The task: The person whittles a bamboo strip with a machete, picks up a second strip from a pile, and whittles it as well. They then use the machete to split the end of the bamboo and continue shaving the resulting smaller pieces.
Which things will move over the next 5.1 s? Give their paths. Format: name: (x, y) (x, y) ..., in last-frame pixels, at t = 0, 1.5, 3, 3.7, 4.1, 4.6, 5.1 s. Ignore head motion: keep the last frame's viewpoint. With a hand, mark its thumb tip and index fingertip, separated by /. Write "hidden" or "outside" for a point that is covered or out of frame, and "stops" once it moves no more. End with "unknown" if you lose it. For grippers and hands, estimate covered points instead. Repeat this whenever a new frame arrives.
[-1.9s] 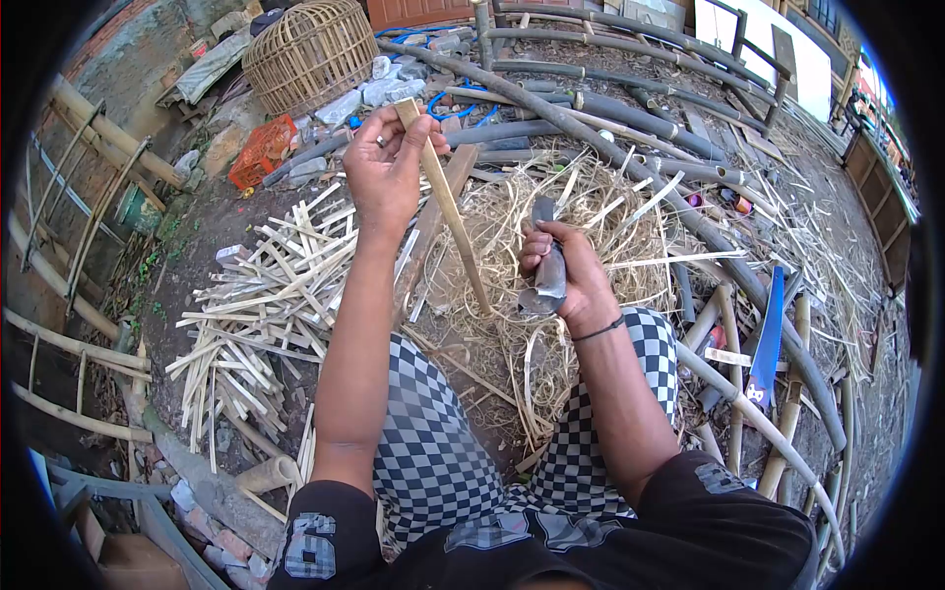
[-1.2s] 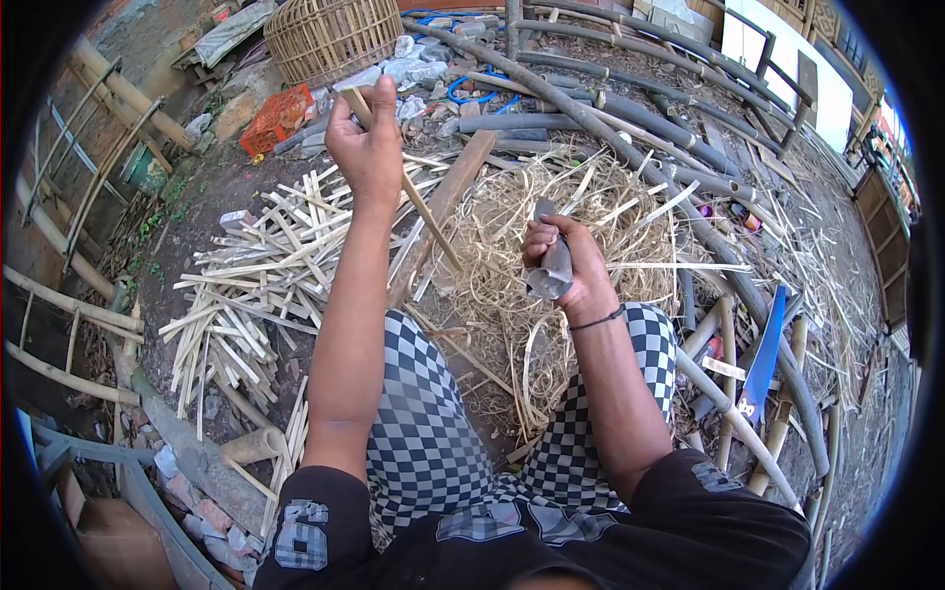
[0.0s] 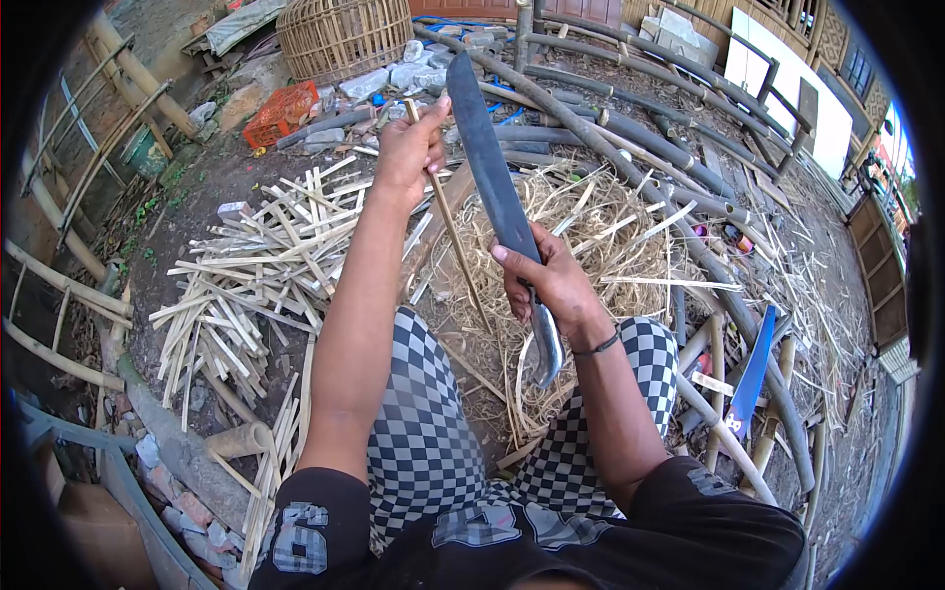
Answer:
machete: (506, 214) (544, 232) (559, 236) (545, 242) (530, 247) (508, 241) (572, 206)
thin whittled bamboo strip: (449, 221) (437, 193) (307, 414) (302, 404) stops
wide greenish bamboo strip: hidden hidden hidden (230, 325) (299, 327) (332, 243) (651, 143)
left hand: (446, 97)/(445, 111) (434, 89)/(440, 82) (318, 345)/(301, 332) (243, 343)/(241, 344) (281, 321)/(286, 320) (445, 286)/(440, 266) (491, 290)/(486, 258)
right hand: (494, 245)/(499, 243) (531, 221)/(526, 226) (544, 216)/(549, 221) (533, 228)/(535, 232) (516, 232)/(517, 236) (502, 218)/(494, 240) (540, 209)/(547, 217)

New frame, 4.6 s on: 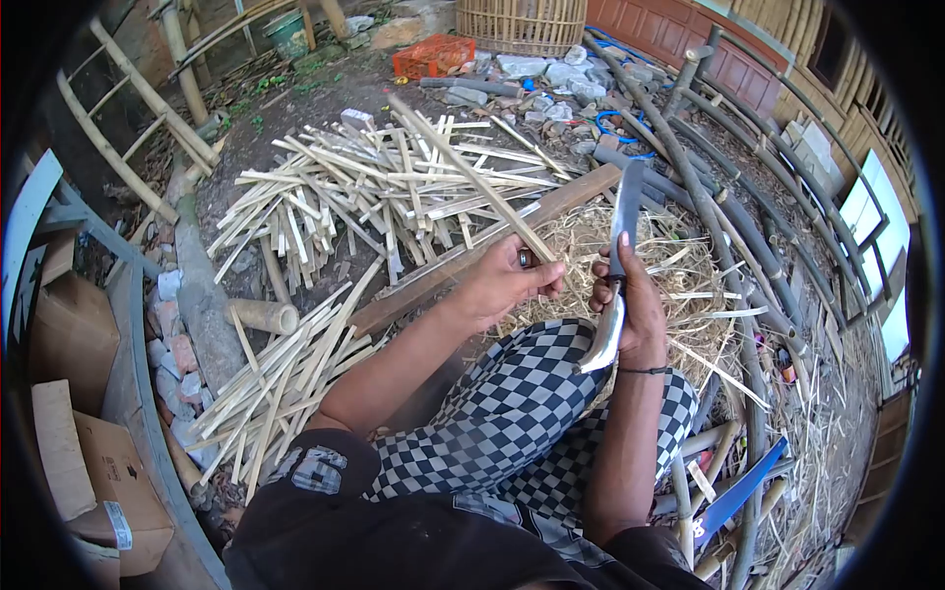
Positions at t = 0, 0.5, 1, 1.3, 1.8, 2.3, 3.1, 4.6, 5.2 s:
machete: (620, 254) (683, 251) (694, 241) (662, 236) (617, 229) (687, 234) (660, 234) stops
wide greenish bamboo strip: (475, 180) (762, 233) (757, 265) (755, 176) (684, 150) (625, 194) (598, 259) (603, 257) (610, 250)
left hand: (556, 263)/(557, 246) (580, 291)/(590, 261) (815, 196)/(795, 135) (844, 157)/(840, 188) (708, 14)/(752, 47) (642, 174)/(649, 163) (612, 259)/(620, 248) (611, 271)/(610, 252) (616, 254)/(617, 247)
right hand: (626, 233)/(608, 248) (660, 241)/(659, 251) (671, 251)/(671, 254) (647, 265)/(663, 253) (607, 279)/(620, 254) (673, 249)/(670, 245) (648, 264)/(652, 246) (644, 262)/(661, 243) (637, 259)/(655, 238)

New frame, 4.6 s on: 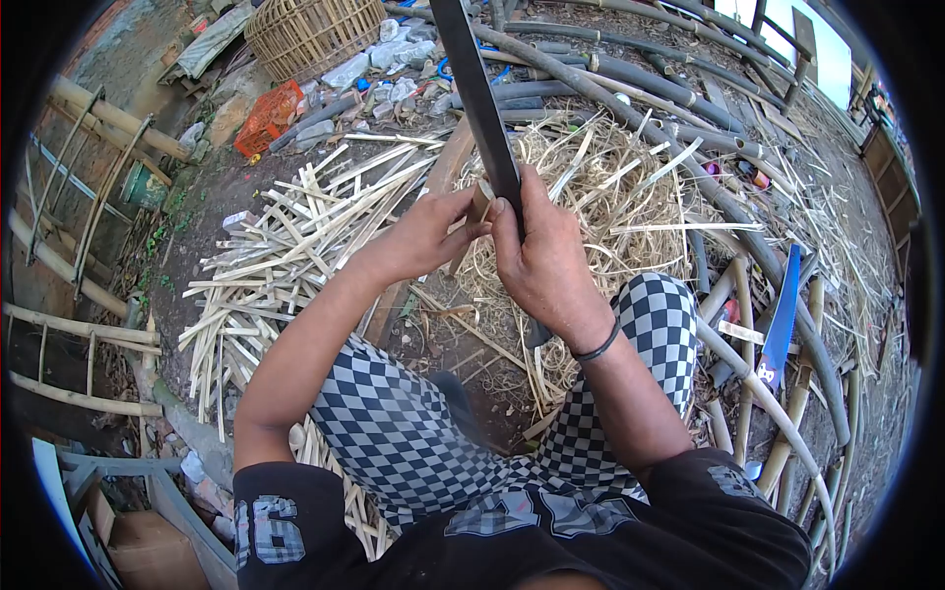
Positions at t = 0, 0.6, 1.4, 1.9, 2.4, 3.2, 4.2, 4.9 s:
machete: (499, 162) (491, 165) (484, 156) (484, 160) (477, 158) (460, 179) (470, 113) (462, 115)
wide greenish bamboo strip: (472, 221) (475, 209) (477, 192) (471, 206) (468, 200) (451, 213) (448, 184) (447, 182)
left hand: (488, 230)/(478, 210) (482, 210)/(482, 199) (493, 198)/(485, 191) (483, 213)/(479, 173) (471, 231)/(475, 186) (439, 174)/(467, 163) (448, 105)/(474, 105) (430, 114)/(459, 111)
right hand: (502, 207)/(510, 172) (492, 209)/(499, 172) (480, 204)/(489, 171) (490, 211)/(499, 171) (492, 205)/(496, 154) (454, 203)/(465, 228) (475, 135)/(500, 157) (465, 135)/(477, 148)

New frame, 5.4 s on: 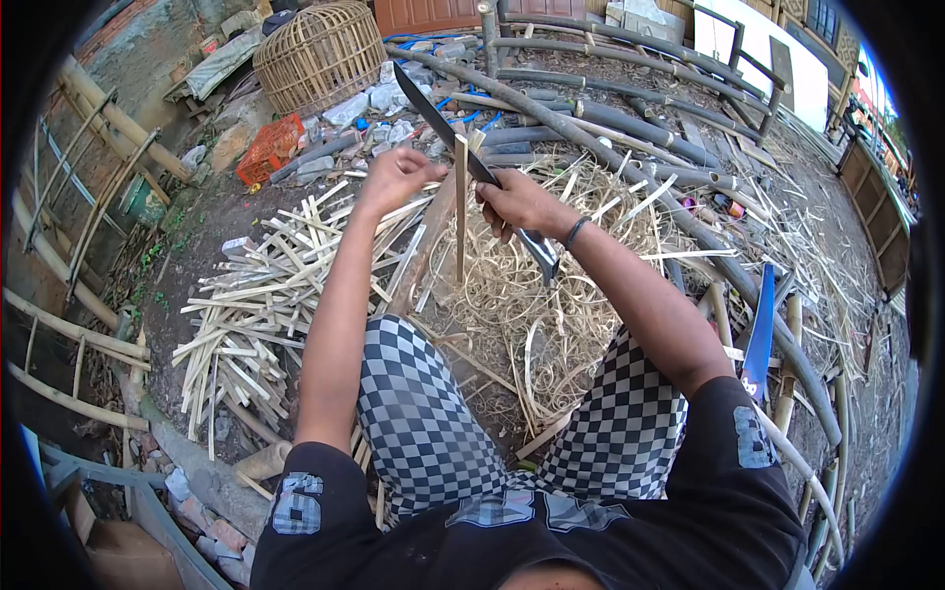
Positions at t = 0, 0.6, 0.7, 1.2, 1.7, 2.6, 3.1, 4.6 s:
machete: (477, 168) (471, 164) (468, 164) (462, 160) (445, 164) (437, 184) (431, 193) (442, 215)
wide greenish bamboo strip: (461, 206) (462, 211) (461, 207) (457, 211) (447, 209) (438, 213) (432, 218) (435, 226)
left hand: (452, 177)/(441, 169) (473, 121)/(465, 100) (468, 118)/(462, 101) (467, 122)/(465, 93) (462, 125)/(449, 89) unknown
right hand: (479, 182)/(485, 197) (479, 178)/(487, 189) (479, 178)/(484, 181) (467, 168)/(476, 180) (446, 167)/(452, 175) (437, 189)/(443, 209) (435, 207)/(442, 223) (442, 210)/(451, 215)

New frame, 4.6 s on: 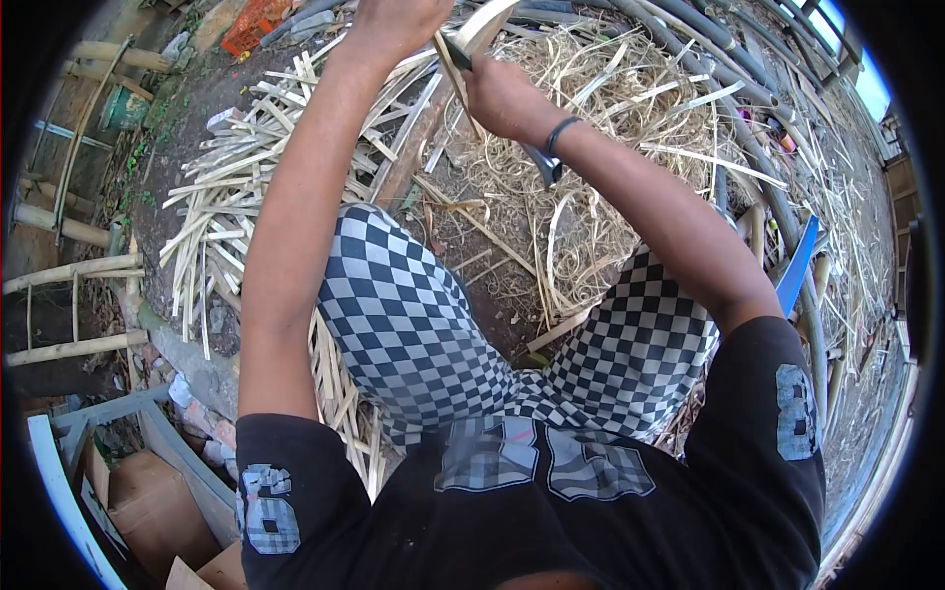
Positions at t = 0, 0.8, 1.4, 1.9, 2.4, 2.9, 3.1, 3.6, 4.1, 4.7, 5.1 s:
machete: (461, 59) (443, 37) (439, 44) (440, 30) (446, 45) (456, 69) (440, 39) (462, 78) (463, 93) (434, 92) (444, 85)
wide greenish bamboo strip: (450, 71) (435, 61) (430, 65) (429, 76) (433, 76) (435, 84) (431, 83) (427, 82) (416, 86) (378, 90) (390, 94)
right hand: (462, 53)/(474, 60) (445, 42)/(457, 46) (440, 46)/(452, 54) (431, 33)/(440, 37) (443, 47)/(457, 52) (455, 78)/(464, 90) (432, 41)/(442, 46) (460, 87)/(470, 96) (462, 103)/(475, 106) (433, 110)/(444, 107) (447, 98)/(460, 93)

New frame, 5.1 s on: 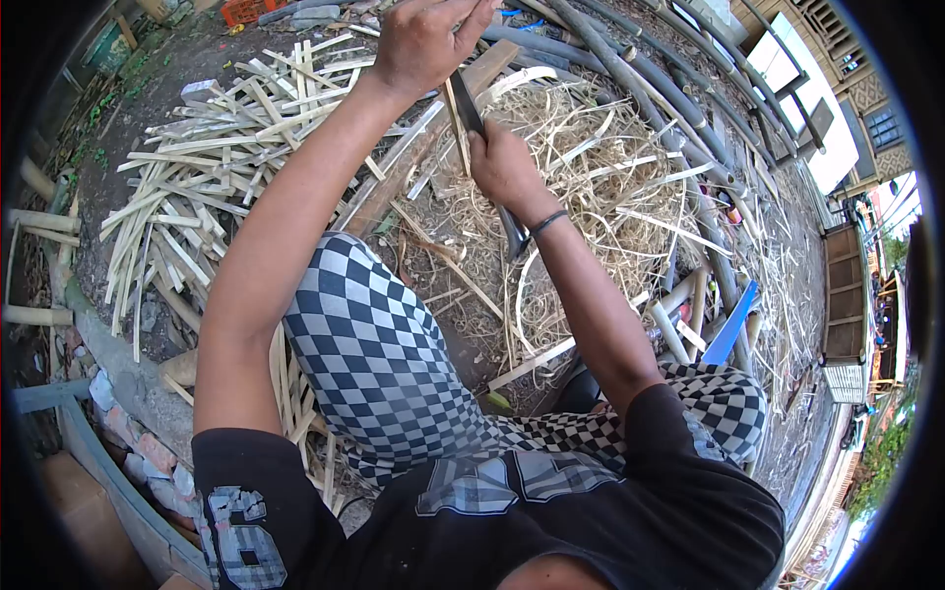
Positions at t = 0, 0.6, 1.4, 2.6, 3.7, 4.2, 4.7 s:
machete: (471, 118) (499, 95) (466, 142) (470, 144) (475, 151) (476, 173) (472, 193)
wide greenish bamboo strip: (453, 112) (484, 107) (476, 103) (467, 121) (477, 118) (480, 119) (432, 83)
left hand: outside (553, 7)/outside (517, 12)/outside (494, 14)/outside (532, 16)/outside (528, 12)/outside outside
right hand: (472, 131)/(482, 130) (490, 114)/(494, 117) (473, 160)/(475, 159) (475, 155)/(477, 150) (480, 163)/(482, 162) (483, 201)/(487, 203) (473, 226)/(472, 225)

